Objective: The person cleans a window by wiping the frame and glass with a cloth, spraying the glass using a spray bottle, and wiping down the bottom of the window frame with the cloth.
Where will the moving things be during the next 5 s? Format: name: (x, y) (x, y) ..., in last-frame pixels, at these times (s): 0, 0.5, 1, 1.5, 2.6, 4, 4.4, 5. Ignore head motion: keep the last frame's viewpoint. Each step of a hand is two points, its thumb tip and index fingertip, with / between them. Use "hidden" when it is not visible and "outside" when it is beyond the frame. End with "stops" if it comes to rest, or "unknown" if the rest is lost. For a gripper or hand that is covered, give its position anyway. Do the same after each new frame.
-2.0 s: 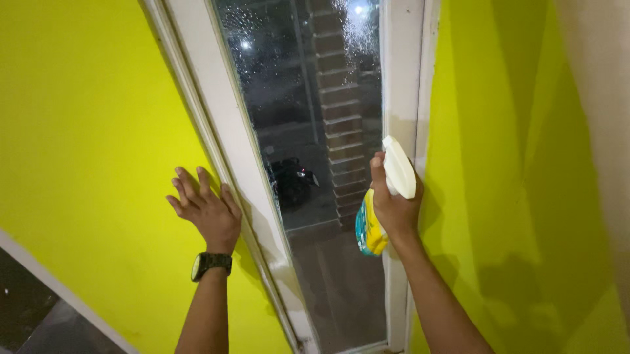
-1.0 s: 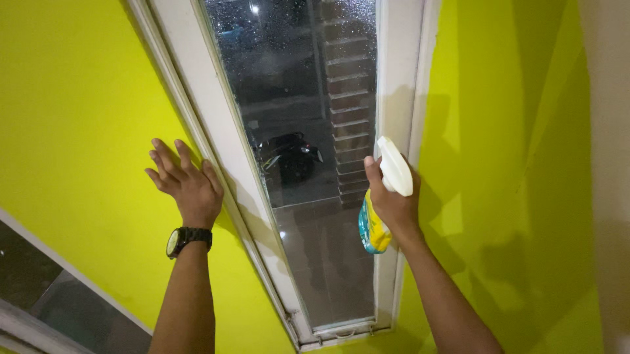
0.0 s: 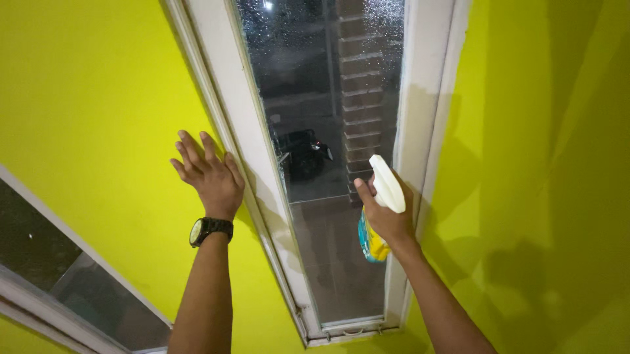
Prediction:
yellow spray bottle with white trigger head: (378, 213) (354, 220) (363, 233) (382, 234) (352, 255) (404, 313) (400, 325) (377, 330)
left hand: (228, 156)/(203, 134) (226, 155)/(200, 134) (224, 151)/(198, 128) (237, 170)/(215, 146) (282, 263)/(274, 248) (318, 307)/(314, 290) (319, 318)/(317, 301) (305, 330)/(305, 317)
right hand: (356, 185)/(367, 185) (328, 192)/(341, 190) (339, 204)/(350, 199) (364, 204)/(376, 200) (327, 233)/(338, 224) (381, 277)/(392, 278) (375, 289)/(385, 286) (348, 298)/(362, 287)

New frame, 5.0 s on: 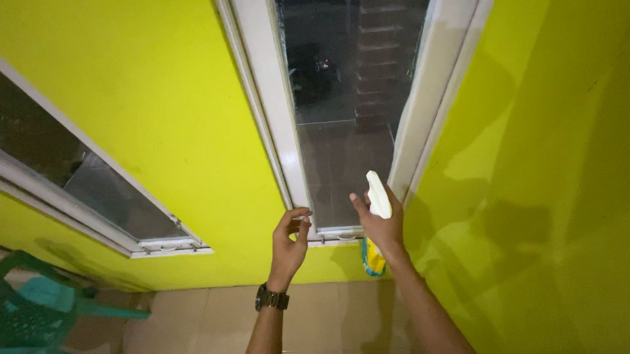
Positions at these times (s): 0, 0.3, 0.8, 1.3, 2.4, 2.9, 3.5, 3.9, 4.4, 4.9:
yellow spray bottle with white trigger head: (375, 226) (368, 232) (372, 241) (392, 260) (364, 282) (355, 287) (375, 298) (379, 302) (371, 302) (368, 309)
left hand: (308, 221)/(309, 211) (303, 225)/(304, 216) (309, 235)/(311, 225) (322, 249)/(323, 240) (303, 274)/(305, 265) (296, 275)/(297, 267) (301, 277)/(304, 269) (303, 279)/(305, 271) (302, 282)/(305, 276) (295, 286)/(299, 279)
right hand: (352, 197)/(366, 189) (342, 206)/(354, 195) (347, 212)/(357, 206) (372, 225)/(381, 221) (340, 247)/(351, 242) (333, 252)/(342, 247) (355, 259)/(366, 258) (359, 263)/(371, 263) (351, 267)/(360, 265) (346, 275)/(355, 273)

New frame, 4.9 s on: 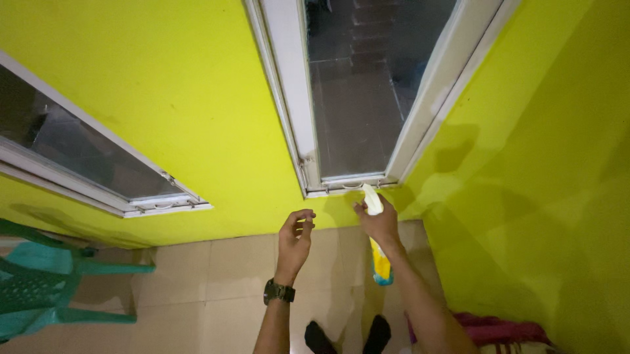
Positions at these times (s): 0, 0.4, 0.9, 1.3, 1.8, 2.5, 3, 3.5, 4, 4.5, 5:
yellow spray bottle with white trigger head: (378, 236) (389, 240) (388, 244) (382, 247) (351, 255) (182, 319) outside (18, 347) outside outside outside
left hand: (309, 219)/(312, 213) (314, 220)/(315, 214) (317, 228)/(317, 221) (314, 241)/(315, 234) (292, 261)/(292, 253) (140, 336)/(144, 324) outside outside outside outside outside
right hand: (356, 207)/(364, 205) (371, 206)/(379, 210) (365, 212)/(374, 211) (355, 214)/(366, 216) (321, 226)/(328, 222) (149, 295)/(160, 286) (36, 349)/(57, 334) outside/(2, 310) outside outside outside

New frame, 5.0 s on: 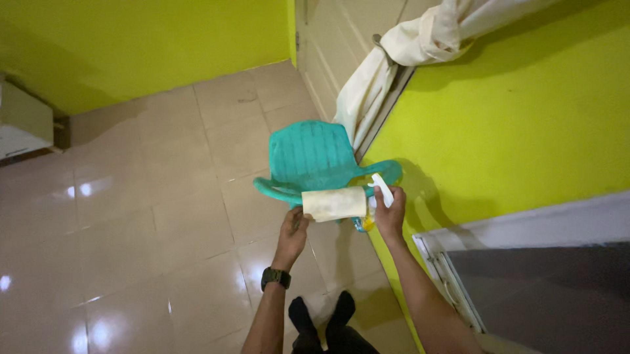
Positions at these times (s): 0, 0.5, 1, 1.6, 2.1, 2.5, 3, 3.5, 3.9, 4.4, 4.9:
yellow spray bottle with white trigger head: (374, 205) (379, 200) (361, 191) (361, 191) (361, 191) (361, 191) hidden hidden hidden hidden hidden
folded pale yellow cloth: (334, 205) (336, 207) (323, 201) (379, 259) outside outside outside outside outside outside outside
left hand: (306, 217)/(302, 205) (312, 208)/(314, 219) (310, 208)/(309, 211) (353, 241)/(363, 235) (444, 342)/(454, 332) outside outside outside outside outside outside
right hand: (376, 188)/(385, 188) (379, 198)/(389, 191) (379, 218)/(395, 210) (395, 269)/(390, 261) outside outside outside outside outside outside outside

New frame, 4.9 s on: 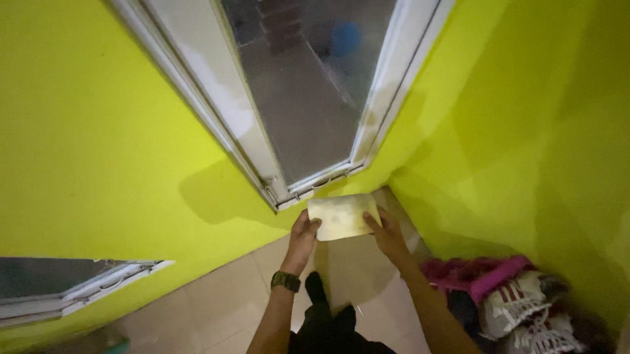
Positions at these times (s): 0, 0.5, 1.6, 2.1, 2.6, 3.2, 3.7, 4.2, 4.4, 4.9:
folded pale yellow cloth: (343, 217) (327, 190) (334, 168) (332, 160) (328, 150) (323, 149) (321, 148) (327, 143) (333, 143) (335, 136)
left hand: (318, 221)/(320, 210) (306, 194)/(306, 188) (318, 170)/(318, 168) (314, 162)/(311, 158) (312, 156)/(311, 154) (308, 151)/(307, 148) (308, 150)/(304, 149) (315, 150)/(316, 147) (320, 155)/(322, 153) (310, 157)/(305, 151)
right hand: (365, 215)/(361, 210) (347, 183)/(345, 180) (347, 163)/(343, 163) (344, 156)/(340, 154) (339, 144)/(336, 144) (334, 142)/(331, 143) (331, 136)/(329, 142) (337, 129)/(332, 131) (337, 130)/(333, 131) (337, 131)/(336, 121)

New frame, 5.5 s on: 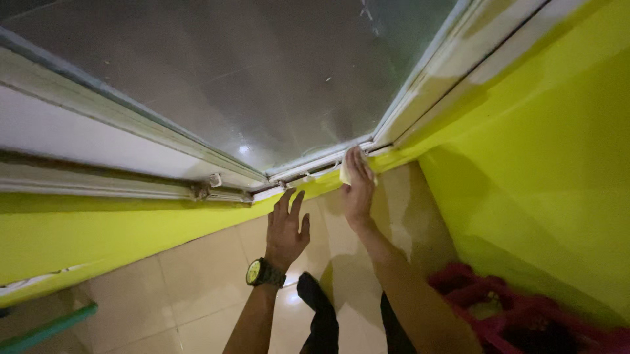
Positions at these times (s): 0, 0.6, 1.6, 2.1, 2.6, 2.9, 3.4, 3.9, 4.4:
folded pale yellow cloth: (352, 167) (354, 166) (340, 179) (311, 197) (336, 179) (336, 199) (336, 193) (341, 193) (343, 193)
right hand: (351, 182)/(352, 150) (349, 171)/(351, 144) (342, 191)/(345, 159) (319, 212)/(309, 180) (332, 195)/(338, 161) (342, 200)/(343, 173) (340, 202)/(341, 168) (344, 198)/(344, 167) (348, 190)/(352, 163)

